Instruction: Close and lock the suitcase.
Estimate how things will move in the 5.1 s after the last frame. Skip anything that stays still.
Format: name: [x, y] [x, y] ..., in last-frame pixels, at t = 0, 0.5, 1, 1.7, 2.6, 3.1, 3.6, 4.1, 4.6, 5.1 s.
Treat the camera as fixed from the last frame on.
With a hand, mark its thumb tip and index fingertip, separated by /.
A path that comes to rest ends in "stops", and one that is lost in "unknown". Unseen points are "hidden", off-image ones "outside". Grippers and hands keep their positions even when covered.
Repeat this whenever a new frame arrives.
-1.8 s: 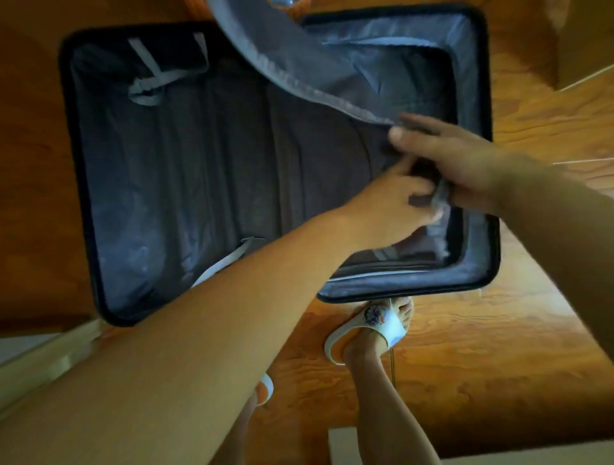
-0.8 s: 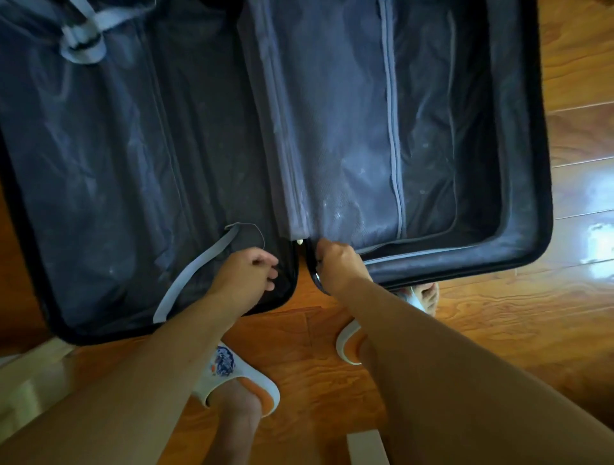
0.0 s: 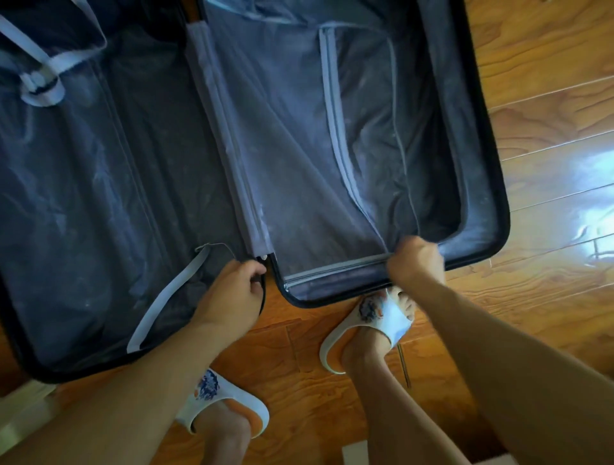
black ribbed hard-shell suitcase: [240, 153] [247, 145] [240, 122] [232, 120] [312, 131] [336, 147] [304, 108] [326, 120] [338, 158] [339, 169]
left hand: [257, 277]/[266, 267] [260, 187]/[245, 153] [213, 86]/[214, 101] [236, 96]/[229, 104] [304, 138]/[328, 111] [165, 166]/[162, 147] [178, 201]/[186, 170] [185, 195]/[187, 175] [250, 108]/[261, 111] [214, 181]/[219, 185]
right hand: [400, 257]/[403, 254] [493, 178]/[478, 163] outside outside [313, 115]/[334, 76] [299, 160]/[297, 141] [201, 70]/[178, 26] [216, 131]/[212, 131] [248, 157]/[232, 122] [330, 222]/[331, 216]

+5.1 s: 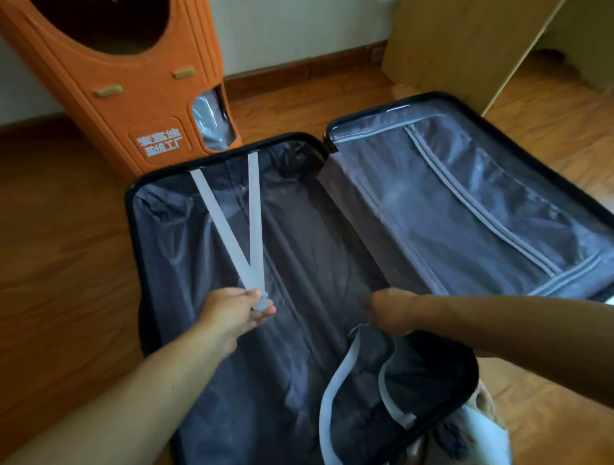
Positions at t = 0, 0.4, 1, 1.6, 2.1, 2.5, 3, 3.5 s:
black ribbed hard-shell suitcase: [374, 259] [365, 256] [357, 261] [368, 260] [360, 257] [358, 256] [363, 251] [361, 252]
left hand: [258, 293]/[262, 298] [249, 264]/[255, 265] [242, 245]/[248, 246] [240, 250]/[245, 251] [247, 250]/[250, 255] [260, 253]/[266, 256] [258, 254]/[266, 255] [256, 251]/[262, 259]
right hand: [378, 319]/[375, 314] [337, 295]/[337, 291] [293, 292]/[287, 286] [304, 262]/[296, 222] [284, 269]/[286, 255] [270, 271]/[286, 254] [270, 276]/[270, 268] [261, 268]/[263, 280]

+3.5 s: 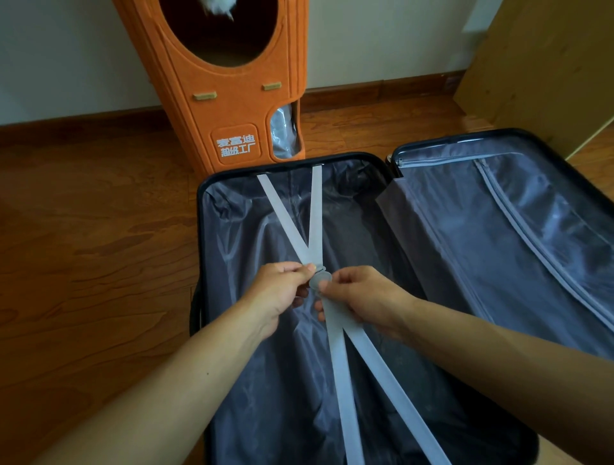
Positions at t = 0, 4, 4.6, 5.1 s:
black ribbed hard-shell suitcase: [427, 288] [439, 247] [374, 300] [371, 307]
left hand: [315, 265]/[320, 275] [226, 202]/[244, 223] [333, 177]/[322, 225] [249, 273]/[219, 261]
right hand: [321, 285]/[319, 296] outside outside outside

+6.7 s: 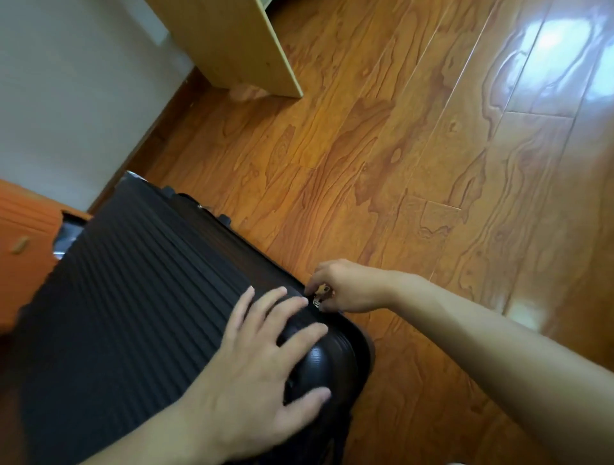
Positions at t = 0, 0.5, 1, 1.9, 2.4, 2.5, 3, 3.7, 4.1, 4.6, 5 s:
black ribbed hard-shell suitcase: [178, 331] [197, 311] [212, 295] [234, 209] [231, 208] [230, 218] [212, 229] [222, 217] [230, 208] [257, 191] [312, 246]
left hand: [324, 391]/[319, 327] [346, 288]/[317, 228] [364, 251]/[348, 193] [391, 265]/[375, 193] [244, 307]/[227, 242] [243, 306]/[226, 248] [239, 309]/[227, 254] [248, 288]/[232, 232] [133, 300]/[103, 286] [153, 305]/[144, 315] [128, 286]/[135, 277]
right hand: [322, 302]/[304, 293] [372, 248]/[373, 248] [384, 268]/[390, 268] [440, 245]/[444, 247] [438, 256]/[444, 262] [440, 259]/[444, 265] [437, 272]/[442, 282] [419, 283]/[412, 286] [291, 296]/[270, 260] [382, 225]/[340, 156] [238, 269]/[257, 211]

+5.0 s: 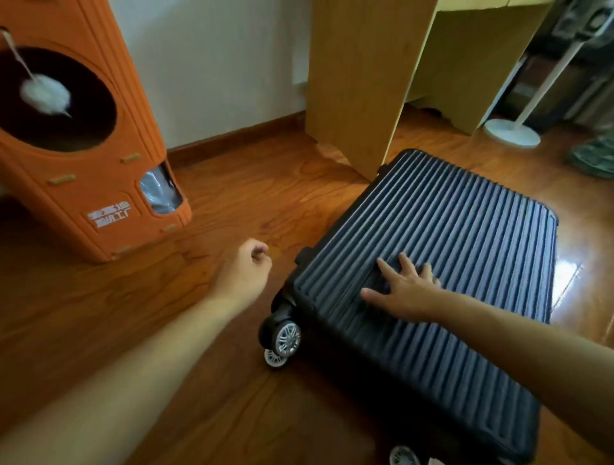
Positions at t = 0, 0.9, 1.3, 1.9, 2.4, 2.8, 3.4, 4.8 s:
black ribbed hard-shell suitcase: [427, 302] [457, 301] [455, 299] [463, 302] [466, 305] [471, 309] [424, 281] [418, 273]
left hand: [269, 254]/[273, 250] [337, 345]/[344, 330] [339, 338]/[339, 342] [337, 366]/[326, 381] [331, 374]/[336, 373] [324, 362]/[331, 358] [273, 335]/[281, 339] [283, 302]/[291, 303]
right hand: [362, 289]/[379, 255] [412, 288]/[432, 262] [410, 285]/[430, 261] [412, 287]/[433, 261] [414, 286]/[436, 260] [398, 405]/[376, 339] [376, 367]/[367, 293] [370, 347]/[374, 275]

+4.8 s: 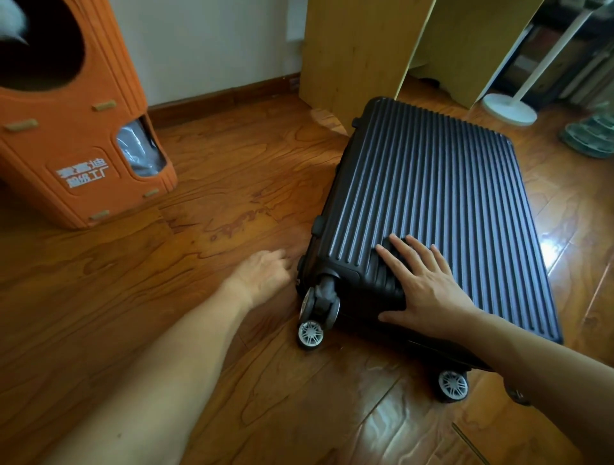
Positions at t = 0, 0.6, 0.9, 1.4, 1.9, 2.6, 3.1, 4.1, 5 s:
black ribbed hard-shell suitcase: [427, 240] [427, 226] [421, 229] [414, 224] [416, 223] [412, 224] [402, 218] [373, 211] [336, 200]
left hand: [281, 270]/[289, 272] [287, 276]/[287, 287] [293, 285]/[293, 301] [290, 304]/[293, 301] [306, 299]/[309, 299] [298, 295]/[296, 303] [285, 280]/[285, 299] [333, 322]/[337, 334] [272, 327]/[284, 322]
right hand: [376, 315]/[382, 240] [381, 286]/[392, 219] [380, 297]/[388, 242] [374, 287]/[374, 245] [363, 279]/[364, 237] [365, 293]/[361, 226] [443, 229]/[470, 217] [480, 268]/[464, 279] [373, 374]/[366, 365]

